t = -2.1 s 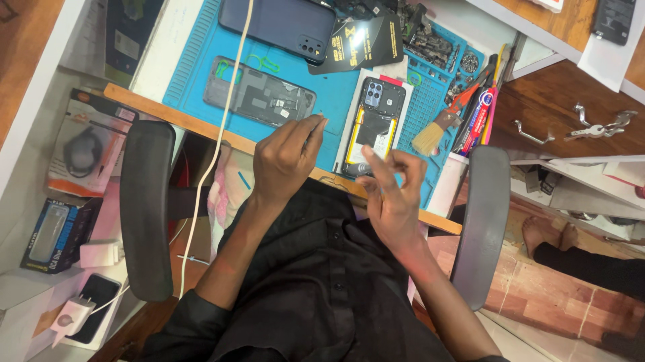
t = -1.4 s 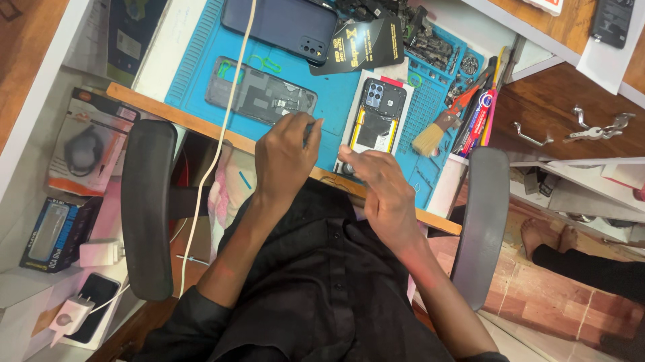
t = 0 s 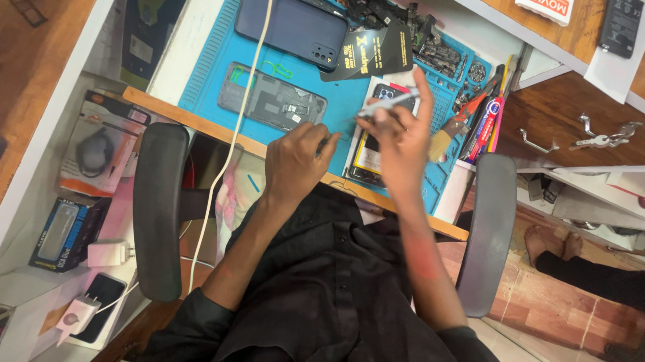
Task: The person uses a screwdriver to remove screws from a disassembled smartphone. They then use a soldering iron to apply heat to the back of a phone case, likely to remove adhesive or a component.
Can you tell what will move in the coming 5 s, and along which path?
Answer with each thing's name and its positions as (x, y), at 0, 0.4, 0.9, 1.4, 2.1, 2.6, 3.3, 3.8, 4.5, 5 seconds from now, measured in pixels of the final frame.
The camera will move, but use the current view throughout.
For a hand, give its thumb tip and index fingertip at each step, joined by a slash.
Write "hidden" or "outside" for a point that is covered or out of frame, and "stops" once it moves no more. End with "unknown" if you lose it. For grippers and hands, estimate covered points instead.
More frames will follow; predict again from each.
silver precision screwdriver: (388, 103) (432, 150) (427, 162) (427, 163) (427, 162) (429, 168) (412, 185) (406, 188) (435, 162) (430, 164)
small black SIM tray: (321, 145) (329, 149) (342, 149) (342, 149) (342, 150) (342, 152) (340, 153) (335, 148) (336, 145) (338, 143)
left hand: (338, 136)/(322, 141) (343, 139)/(327, 143) (342, 138)/(328, 144) (342, 138)/(328, 145) (342, 137)/(329, 145) (342, 138)/(329, 146) (342, 136)/(327, 143) (337, 141)/(327, 133) (284, 116)/(292, 103) (281, 90)/(283, 79)
right hand: (380, 108)/(419, 72) (421, 155)/(447, 123) (417, 165)/(438, 132) (416, 165)/(439, 132) (415, 166)/(439, 134) (418, 174)/(447, 140) (405, 186)/(411, 166) (409, 189)/(409, 172) (423, 166)/(446, 123) (410, 168)/(427, 132)

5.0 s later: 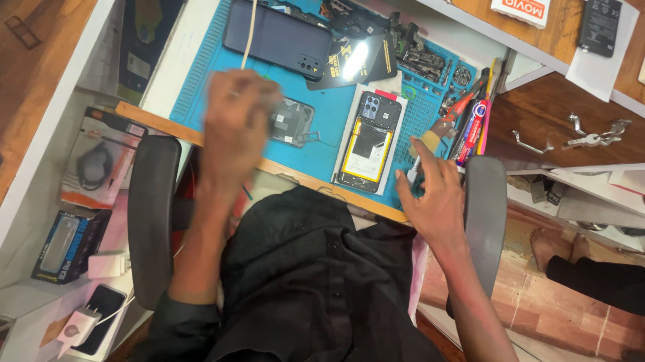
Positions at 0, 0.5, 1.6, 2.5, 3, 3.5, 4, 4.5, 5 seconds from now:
gray phone back cover: (270, 115) (265, 115) (348, 110) (290, 168) (278, 172) (249, 99) (306, 82) (316, 100) (304, 132)
blue corded soldering-style tool: hidden hidden hidden hidden hidden outside (451, 141) (331, 237) (326, 246)
left hand: (269, 101)/(271, 91) (234, 107)/(219, 80) (214, 73)/(224, 48) (220, 111)/(292, 67) (219, 108)/(295, 85) (182, 61)/(226, 25) (307, 83)/(320, 34) (247, 61)/(296, 19) (225, 88)/(296, 87)
right hand: (399, 174)/(414, 138) (395, 163)/(404, 139) (378, 133)/(381, 118) unknown

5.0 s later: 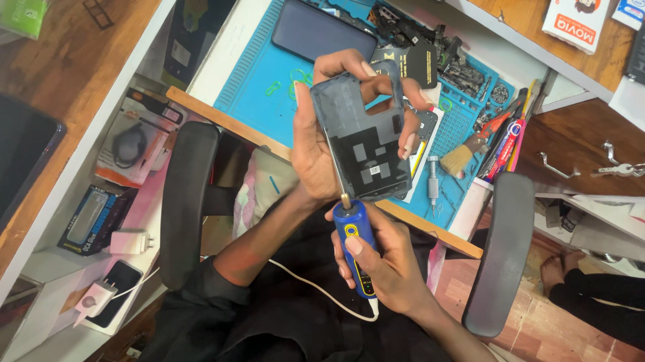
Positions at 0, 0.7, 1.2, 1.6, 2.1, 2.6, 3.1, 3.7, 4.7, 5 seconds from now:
gray phone back cover: (363, 134) (359, 132) (354, 130) (356, 131) (356, 132) (327, 168) (305, 213) (309, 209) (311, 205) (310, 203)
blue corded soldering-style tool: (358, 247) (357, 247) (354, 247) (353, 247) (354, 249) (413, 236) (406, 227) (414, 231) (412, 228) (410, 227)
left hand: (294, 84)/(361, 90) (289, 88)/(353, 87) (284, 90)/(346, 84) (286, 92)/(347, 87) (286, 98)/(346, 89) (301, 86)/(384, 103) (346, 158)/(382, 171) (350, 158)/(385, 166) (347, 154)/(379, 164) (346, 150)/(377, 160)
right hand: (348, 237)/(332, 217) (348, 239)/(332, 217) (344, 241)/(330, 217) (343, 239)/(330, 217) (343, 241)/(331, 217) (398, 233)/(389, 200) (389, 239)/(394, 198) (396, 243)/(401, 204) (394, 238)/(401, 201) (394, 237)/(400, 201)

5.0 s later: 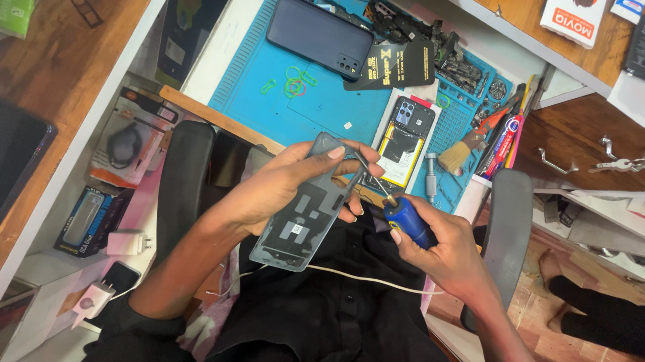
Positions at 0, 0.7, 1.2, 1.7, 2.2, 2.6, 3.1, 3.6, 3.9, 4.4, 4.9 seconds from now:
gray phone back cover: (307, 202) (319, 210) (319, 205) (317, 181) (335, 189) (337, 190) (336, 185) (336, 184) (334, 186) (330, 194) (315, 195)
blue corded soldering-style tool: (409, 224) (402, 221) (405, 223) (413, 230) (394, 234) (389, 234) (386, 234) (386, 232) (387, 234) (396, 234) (400, 235)
left hand: (343, 148)/(375, 158) (354, 158)/(381, 173) (353, 151)/(384, 164) (333, 128)/(364, 126) (355, 153)/(366, 131) (360, 147)/(370, 135) (356, 143)/(360, 131) (354, 139)/(362, 131) (351, 136)/(364, 129) (350, 136)/(377, 130) (341, 143)/(364, 147)
right hand: (393, 235)/(399, 199) (384, 232)/(389, 202) (389, 233)/(394, 203) (398, 234)/(394, 203) (380, 238)/(379, 207) (374, 238)/(377, 205) (370, 237)/(378, 204) (370, 234)/(377, 202) (371, 238)/(377, 207) (379, 243)/(383, 209) (383, 246)/(388, 213)

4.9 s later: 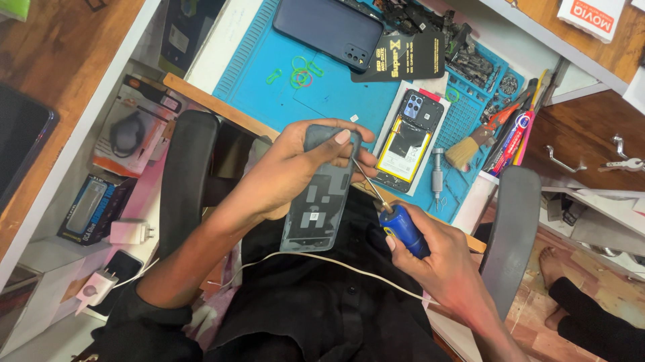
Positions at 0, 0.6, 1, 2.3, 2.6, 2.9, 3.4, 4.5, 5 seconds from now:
gray phone back cover: (319, 189) (318, 190) (318, 190) (328, 189) (331, 197) (331, 202) (328, 193) (297, 104) (305, 101)
blue corded soldering-style tool: (405, 232) (405, 231) (405, 229) (402, 225) (405, 222) (404, 223) (408, 220) (382, 240) (365, 260)
left hand: (349, 136)/(372, 141) (347, 136)/(370, 141) (347, 136)/(370, 141) (355, 136)/(376, 141) (370, 160)/(391, 136) (372, 163)/(394, 157) (363, 151)/(383, 143) (277, 87)/(337, 60) (252, 83)/(353, 74)
right hand: (387, 242)/(393, 210) (390, 244)/(395, 208) (390, 242)/(396, 207) (386, 232)/(393, 202) (390, 230)/(394, 199) (387, 232)/(398, 200) (391, 228)/(398, 196) (371, 241)/(361, 203) (347, 264)/(337, 232)

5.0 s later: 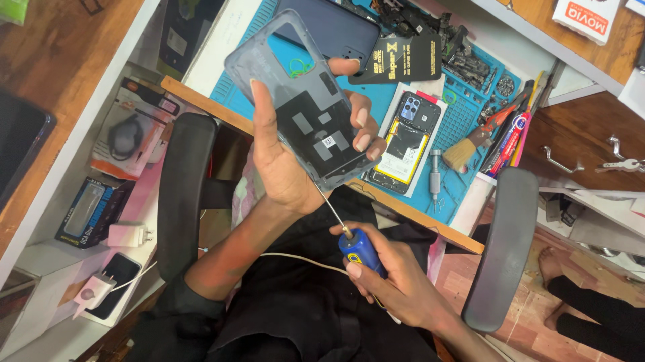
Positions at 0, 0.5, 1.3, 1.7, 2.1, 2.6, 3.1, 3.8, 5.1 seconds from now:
gray phone back cover: (302, 102) (287, 105) (264, 139) (255, 137) (255, 157) (244, 145) (254, 107) (265, 102) (266, 102)
blue corded soldering-style tool: (363, 260) (364, 265) (363, 268) (362, 271) (363, 269) (365, 266) (365, 250) (367, 248) (367, 245)
left hand: (249, 84)/(350, 74) (240, 107)/(339, 89) (254, 168)/(328, 119) (244, 164)/(319, 119) (250, 180)/(321, 127) (226, 166)/(297, 121) (219, 108)/(294, 87) (236, 95)/(307, 86) (237, 94)/(307, 87)
right hand: (344, 264)/(334, 232) (345, 267)/(334, 238) (349, 265)/(332, 237) (350, 270)/(331, 243) (350, 267)/(334, 239) (351, 264)/(335, 237) (352, 257)/(341, 225) (351, 254)/(343, 226) (353, 251)/(344, 223)

